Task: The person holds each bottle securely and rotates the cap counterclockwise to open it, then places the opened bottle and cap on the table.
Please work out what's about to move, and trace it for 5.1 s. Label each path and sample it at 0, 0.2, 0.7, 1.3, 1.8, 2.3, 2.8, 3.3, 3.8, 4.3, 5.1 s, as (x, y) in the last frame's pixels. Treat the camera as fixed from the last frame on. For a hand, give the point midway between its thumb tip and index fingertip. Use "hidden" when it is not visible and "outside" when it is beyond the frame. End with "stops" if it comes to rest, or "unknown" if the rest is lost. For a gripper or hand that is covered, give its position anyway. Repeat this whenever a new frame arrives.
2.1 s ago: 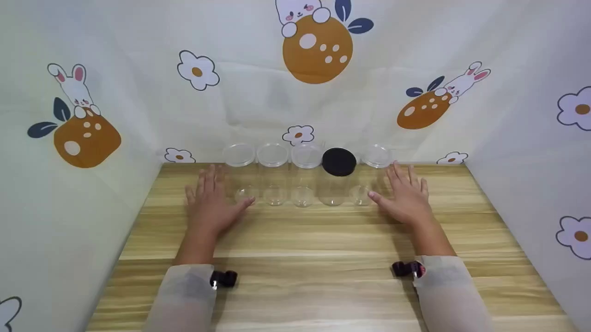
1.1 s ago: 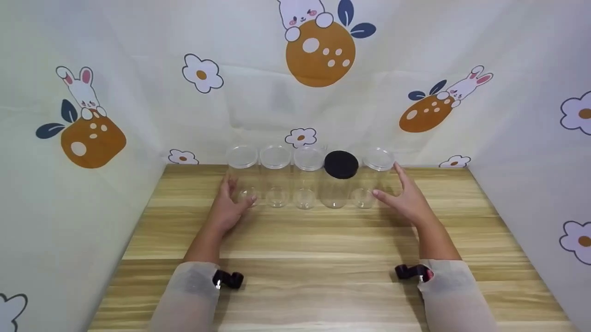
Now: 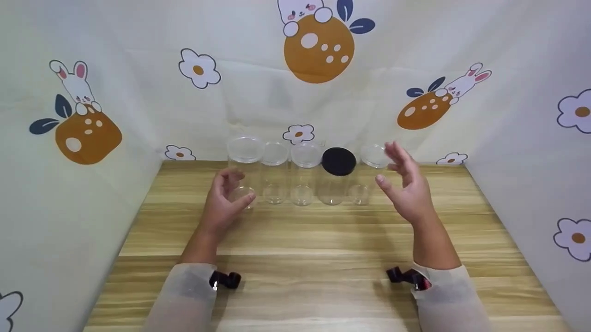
clear plastic jar: (244, 176) (256, 176) (283, 182) (304, 185) stops
clear screw lid: (245, 149) (268, 151) (304, 160) (332, 167) (335, 170) stops
left hand: (242, 185) (252, 186) (275, 192) (295, 194) stops
right hand: (381, 162) (371, 164) (356, 163) (338, 166) (328, 173) (329, 178) (332, 174) (331, 174) (332, 177) (333, 172) (329, 176)

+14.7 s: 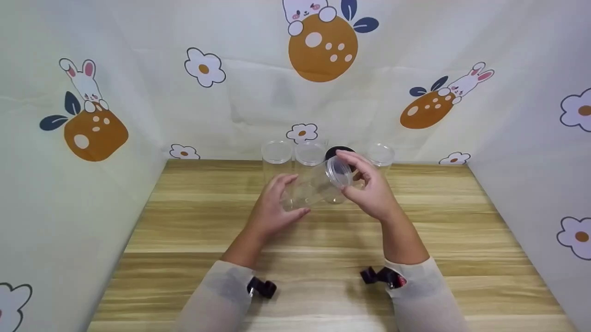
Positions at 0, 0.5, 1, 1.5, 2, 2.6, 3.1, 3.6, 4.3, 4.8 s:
clear plastic jar: (309, 186) (309, 186) (309, 187) (309, 186) (310, 186) (310, 186) (303, 181) (291, 176) (247, 162) (229, 159)
clear screw lid: (339, 172) (340, 172) (339, 172) (338, 172) (341, 173) (340, 171) (344, 166) (349, 163) (377, 164) (412, 160)
left hand: (300, 195) (300, 196) (300, 196) (301, 196) (300, 196) (300, 196) (297, 191) (285, 184) (246, 174) (228, 171)
right hand: (335, 174) (337, 168) (333, 172) (333, 174) (335, 169) (332, 171) (339, 166) (342, 164) (375, 165) (410, 156)

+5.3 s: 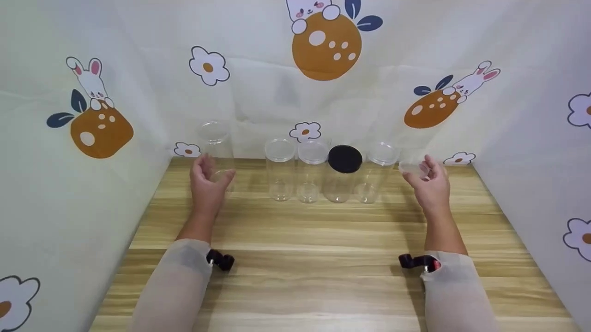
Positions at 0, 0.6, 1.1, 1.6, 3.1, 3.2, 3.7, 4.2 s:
clear plastic jar: (218, 153) (211, 151) (206, 151) stops
clear screw lid: (414, 169) (399, 183) (392, 187) (390, 186) stops
left hand: (215, 165) (208, 161) (204, 161) (201, 162) (207, 177) (211, 178) (237, 178) (267, 179)
right hand: (413, 166) (396, 182) (388, 187) (388, 187) (408, 156) (408, 154) (405, 150) (388, 149)

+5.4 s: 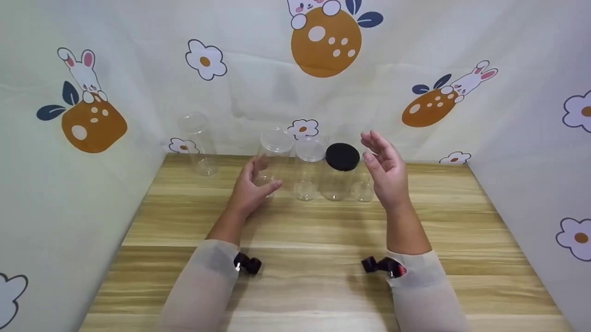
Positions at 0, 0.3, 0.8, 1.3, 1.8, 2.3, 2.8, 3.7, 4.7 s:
clear plastic jar: (272, 166) (277, 168) (299, 171) (310, 178) stops
clear screw lid: (277, 139) (291, 143) (321, 148) (338, 158) (340, 166) (339, 169) stops
left hand: (268, 171) (276, 173) (296, 176) (306, 184) (303, 189) stops
right hand: (364, 146) (358, 144) (353, 143) (345, 155) (338, 166) (334, 169) (333, 174) (337, 169) (337, 176)

